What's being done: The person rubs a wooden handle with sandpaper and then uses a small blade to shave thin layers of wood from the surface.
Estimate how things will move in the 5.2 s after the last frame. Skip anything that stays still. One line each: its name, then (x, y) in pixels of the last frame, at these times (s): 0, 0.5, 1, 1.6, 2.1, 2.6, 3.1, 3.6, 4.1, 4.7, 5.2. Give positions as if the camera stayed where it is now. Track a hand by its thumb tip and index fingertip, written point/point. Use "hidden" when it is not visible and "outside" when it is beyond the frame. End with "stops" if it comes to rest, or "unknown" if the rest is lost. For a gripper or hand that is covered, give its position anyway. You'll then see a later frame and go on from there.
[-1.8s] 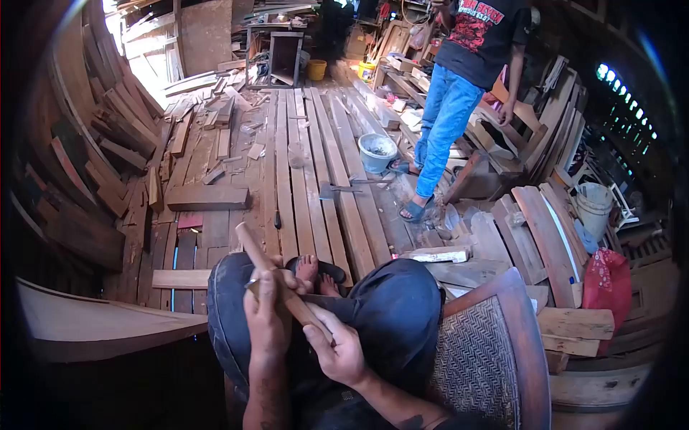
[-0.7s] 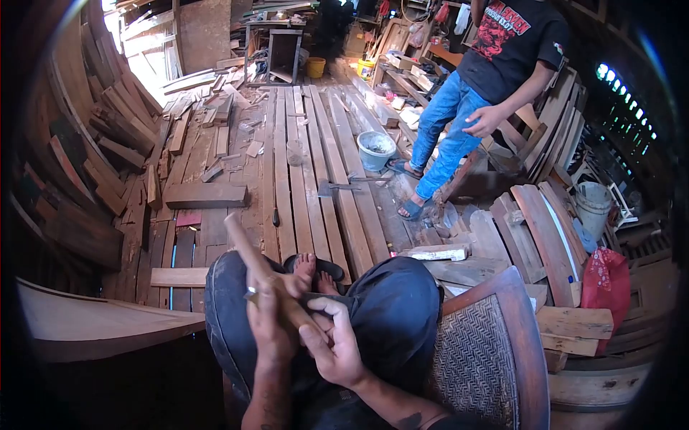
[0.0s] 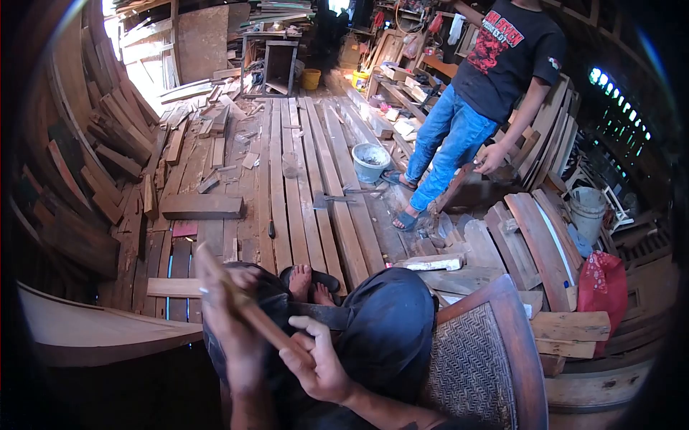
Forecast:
wooden handle: (248, 309) (252, 309) (248, 316) (243, 319) (243, 318) (236, 318) (245, 316) (249, 323) (250, 308) (246, 323) (247, 288)
piece of sandpaper: (228, 290) (243, 301) (236, 300) (213, 290) (225, 303) (216, 301) (224, 300) (212, 296) (241, 305) (203, 289) (260, 310)
left hand: (209, 276)/(206, 243) (221, 291)/(229, 262) (214, 289)/(207, 253) (198, 282)/(189, 247) (200, 288)/(190, 251) (180, 288)/(171, 254) (201, 289)/(187, 253) (196, 283)/(184, 254) (228, 293)/(219, 256) (184, 276)/(172, 248) (250, 295)/(246, 268)
right hand: (285, 351)/(294, 318) (286, 351)/(291, 319) (287, 353)/(274, 333) (286, 360)/(282, 349) (280, 353)/(274, 347) (273, 353)/(270, 331) (276, 356)/(277, 334) (282, 359)/(281, 342) (278, 348)/(278, 328) (279, 361)/(278, 342) (274, 337)/(275, 316)

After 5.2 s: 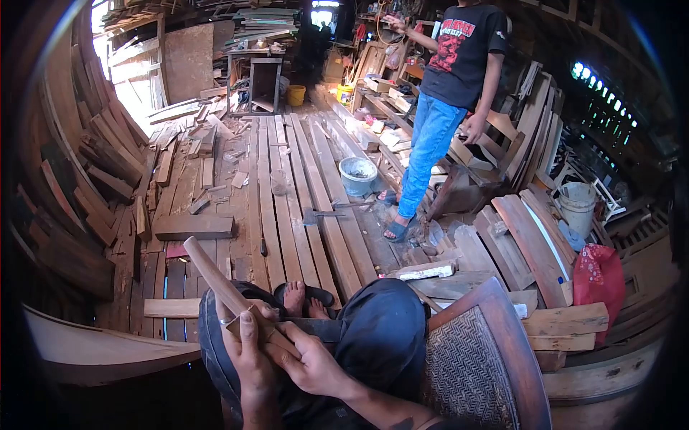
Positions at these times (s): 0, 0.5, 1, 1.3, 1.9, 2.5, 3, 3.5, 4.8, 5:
wooden handle: (239, 304) (247, 327) (259, 320) (259, 318) (256, 321) (257, 365) (298, 330) (305, 323) (270, 339) (251, 342)
piece of sandpaper: (252, 325) (219, 307) (253, 319) (257, 319) (262, 326) (277, 370) (311, 342) (319, 333) (293, 346) (283, 345)
left hand: (242, 310)/(237, 285) (207, 298)/(195, 269) (247, 307)/(241, 283) (232, 308)/(247, 287) (244, 329)/(263, 310) (267, 391)/(279, 346) (302, 341)/(318, 322) (308, 336)/(312, 314) (280, 317)/(253, 299) (242, 311)/(231, 297)
right hand: (268, 350)/(268, 330) (276, 365)/(277, 347) (284, 355)/(281, 342) (285, 354)/(283, 342) (294, 358)/(285, 358) (319, 387)/(296, 398) (315, 356)/(301, 325) (312, 342)/(311, 322) (288, 364)/(283, 335) (295, 372)/(284, 356)

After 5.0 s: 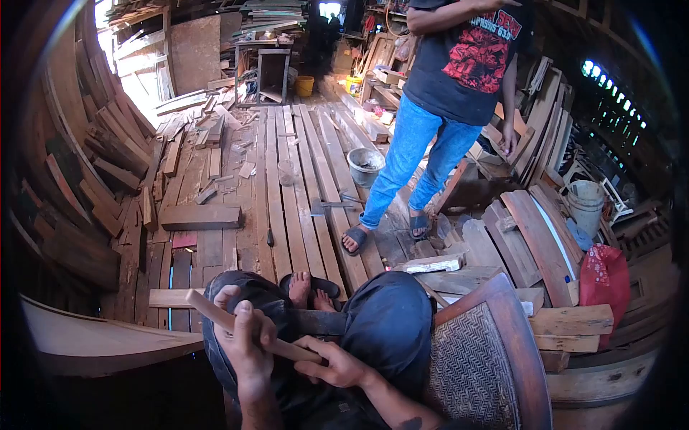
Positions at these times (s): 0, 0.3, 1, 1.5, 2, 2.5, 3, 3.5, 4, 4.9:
wooden handle: (253, 334) (257, 342) (246, 346) (238, 344) (232, 342) (228, 345) (224, 335) (227, 353) (223, 340) (210, 355)
piece of sandpaper: (285, 338) (268, 335) (225, 327) (217, 325) (208, 324) (200, 322) hidden hidden hidden hidden
left hand: (244, 303)/(234, 288) (256, 312)/(244, 292) (204, 296)/(194, 279) (213, 294)/(198, 277) (208, 301)/(195, 282) (178, 289)/(167, 274) (219, 302)/(203, 280) (162, 299)/(153, 277) (226, 314)/(204, 286) (174, 322)/(175, 304)
right hand: (298, 365)/(287, 349) (294, 372)/(283, 374) (280, 374)/(289, 367) (273, 374)/(283, 366) (271, 376)/(276, 364) (266, 377)/(271, 363) (261, 372)/(264, 359) (269, 383)/(268, 368) (262, 378)/(265, 370) (258, 385)/(253, 373)

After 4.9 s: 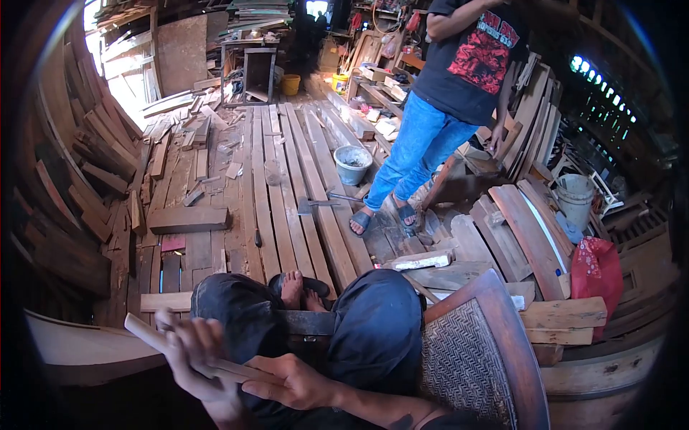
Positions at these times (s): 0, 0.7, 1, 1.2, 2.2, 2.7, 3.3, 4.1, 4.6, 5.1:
wooden handle: (199, 360) (205, 356) (195, 355) (200, 364) (180, 331) (342, 335) (338, 347) (336, 349) (348, 340) (359, 338)
left hand: (161, 328)/(162, 309) (163, 318)/(156, 303) (141, 310)/(141, 309) (121, 321)/(122, 303) (218, 317)/(201, 319) (346, 362)/(334, 343) (343, 370)/(326, 352) (348, 375)/(326, 355) (335, 351)/(314, 329) (340, 354)/(324, 334)
right hand: (248, 388)/(244, 376) (251, 381)/(248, 367) (255, 381)/(258, 363) (260, 386)/(262, 369) (280, 346)/(269, 319) (364, 276)/(340, 296) (375, 294)/(346, 316) (357, 300)/(333, 321) (389, 293)/(361, 311) (422, 278)/(389, 293)

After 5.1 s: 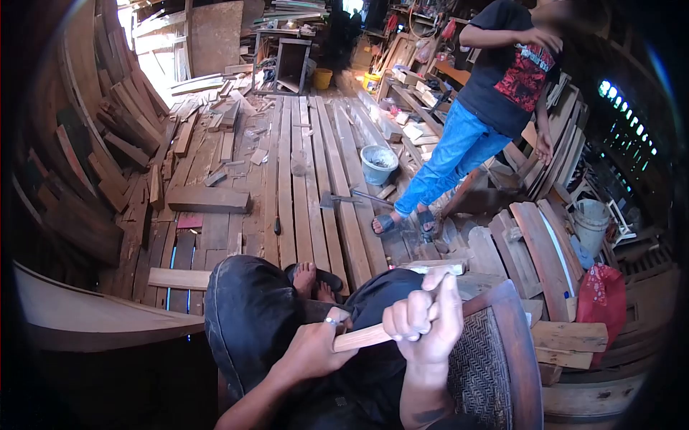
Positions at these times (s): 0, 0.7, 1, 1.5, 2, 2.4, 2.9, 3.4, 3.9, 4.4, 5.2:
wooden handle: (382, 332) (375, 322) (383, 332) (371, 343) (395, 348) (386, 360) (384, 372) (376, 359) (369, 350) (372, 349) (330, 303)
left hand: (357, 348)/(343, 326) (370, 348)/(354, 325) (362, 350)/(345, 330) (373, 365)/(354, 340) (358, 372)/(340, 350) (374, 390)/(360, 363) (345, 369)/(357, 380) (332, 360)/(336, 363) (340, 344)/(341, 344) (350, 355)/(353, 368) (305, 318)/(338, 323)
right hand: (453, 278)/(423, 290) (432, 293)/(401, 300) (450, 277)/(422, 304) (407, 305)/(383, 325) (475, 324)/(441, 343) (452, 349)/(431, 358) (455, 361)/(410, 377) (455, 322)/(407, 354) (434, 315)/(389, 329) (436, 299)/(389, 338) (352, 317)/(354, 288)

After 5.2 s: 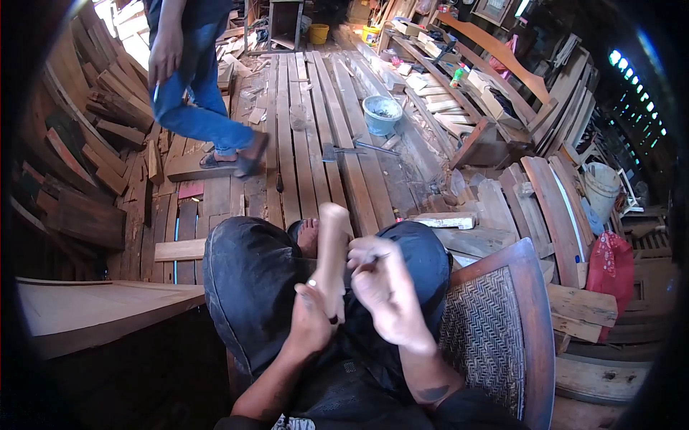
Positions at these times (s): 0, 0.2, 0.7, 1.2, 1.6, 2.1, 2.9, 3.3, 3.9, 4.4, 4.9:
wooden handle: (331, 263) (269, 240) (279, 254) (281, 293) (286, 321) (297, 304) (300, 315) (287, 312) (290, 312) (279, 310) (285, 303)
piece of sandpaper: hidden (310, 291) (325, 293) (322, 297) (324, 300) (318, 301) hidden hidden hidden (300, 307) (315, 300)
left hand: (302, 283)/(341, 285) (249, 263)/(301, 270) (288, 257)/(294, 220) (243, 287)/(254, 285) (211, 351)/(270, 355) (261, 304)/(283, 318) (263, 329)/(291, 337) (241, 320)/(282, 340) (222, 326)/(272, 352) (211, 309)/(258, 339) (203, 298)/(245, 332)
right hand: (355, 279)/(356, 245) (308, 308)/(311, 258) (317, 300)/(321, 261) (306, 306)/(305, 282) (307, 302)/(303, 277) (319, 307)/(300, 268) (324, 304)/(291, 289) (322, 278)/(291, 258) (333, 239)/(302, 254) (305, 241)/(287, 256) (314, 239)/(305, 253)

